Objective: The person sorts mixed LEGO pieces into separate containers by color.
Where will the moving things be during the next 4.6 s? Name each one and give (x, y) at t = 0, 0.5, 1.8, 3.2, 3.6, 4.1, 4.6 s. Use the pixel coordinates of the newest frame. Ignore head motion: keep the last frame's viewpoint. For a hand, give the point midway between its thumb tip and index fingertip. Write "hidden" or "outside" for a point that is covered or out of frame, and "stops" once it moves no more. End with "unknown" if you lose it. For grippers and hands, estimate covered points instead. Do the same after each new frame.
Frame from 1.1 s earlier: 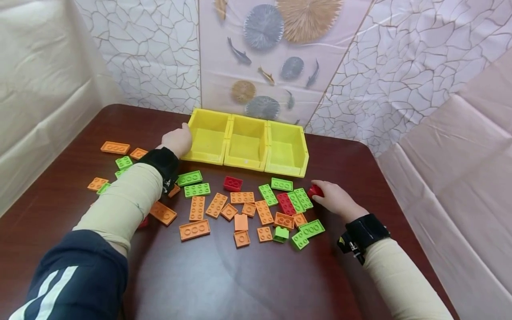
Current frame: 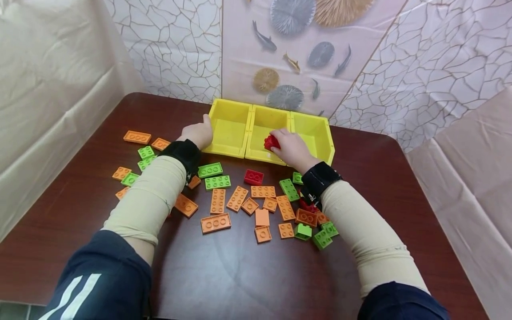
long red brick: (307, 206) (307, 206) (307, 195) (261, 139) (257, 141) stops
right hand: (275, 141) (277, 147) (306, 192) (264, 133) (263, 140) stops

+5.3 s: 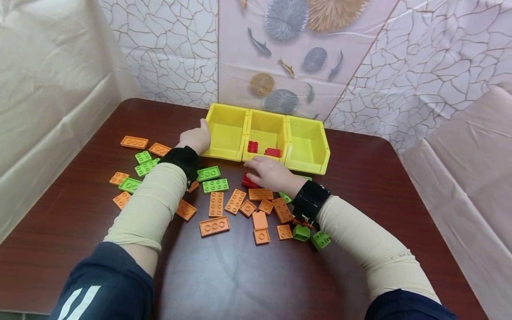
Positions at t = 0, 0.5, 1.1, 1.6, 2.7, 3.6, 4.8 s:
red brick: (250, 181) (248, 179) (271, 132) (269, 139) (270, 149) stops
red brick: hidden hidden hidden hidden hidden (182, 165) (197, 140)
right hand: (251, 170) (248, 177) (270, 131) (270, 140) (279, 134) (327, 140) (328, 141)

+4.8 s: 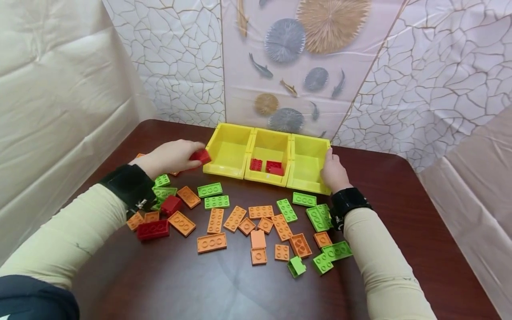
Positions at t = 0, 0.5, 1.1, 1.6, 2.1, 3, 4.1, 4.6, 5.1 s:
red brick: (201, 156) (271, 153) hidden hidden (258, 163) stops
red brick: (170, 205) (170, 205) (170, 205) (170, 205) (170, 205) (184, 189) (279, 163) (279, 164) (277, 159)
left hand: (212, 159) (274, 155) (269, 159) (269, 159) (226, 160) (193, 192) (282, 158) (282, 163) (276, 155)

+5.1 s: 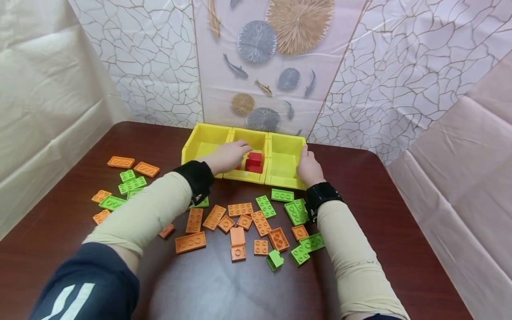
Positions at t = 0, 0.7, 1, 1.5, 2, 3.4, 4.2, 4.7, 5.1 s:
long red brick: (119, 233) (119, 233) (119, 233) (130, 229) (172, 201) (258, 164) (251, 165) stops
left hand: (252, 153) (168, 184) (148, 218) (146, 231) (185, 205) (261, 162) (195, 144) stops
right hand: (308, 153) (308, 152) (307, 152) (307, 153) (306, 152) (307, 152) (307, 153) (304, 152) (303, 180)

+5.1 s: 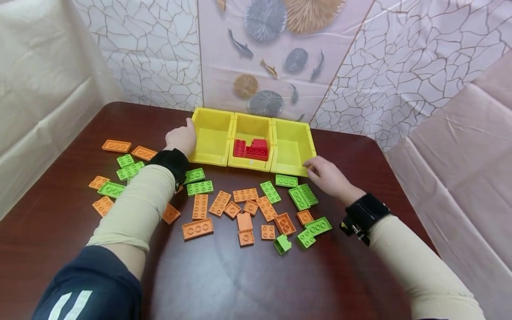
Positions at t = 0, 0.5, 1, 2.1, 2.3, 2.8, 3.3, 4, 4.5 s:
flat green brick: (308, 195) (309, 194) (310, 187) (286, 161) (285, 161) (285, 163) (285, 163) (285, 163) hidden
flat green brick: (286, 180) (286, 180) (286, 180) (286, 180) (286, 180) (286, 180) (286, 180) (283, 187) (288, 169)
right hand: (309, 167) (313, 192) (315, 186) (286, 162) (286, 161) (289, 159) (297, 182) (292, 192) (296, 175)

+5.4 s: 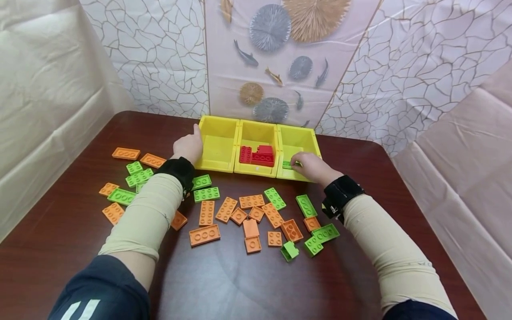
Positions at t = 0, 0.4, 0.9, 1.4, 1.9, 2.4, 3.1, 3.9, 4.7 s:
flat green brick: (306, 205) (306, 205) (306, 205) (306, 205) (298, 204) (300, 170) (292, 162) stops
right hand: (296, 167) (295, 168) (299, 170) (309, 202) (301, 203) (305, 172) (294, 162) (294, 162) (277, 199)

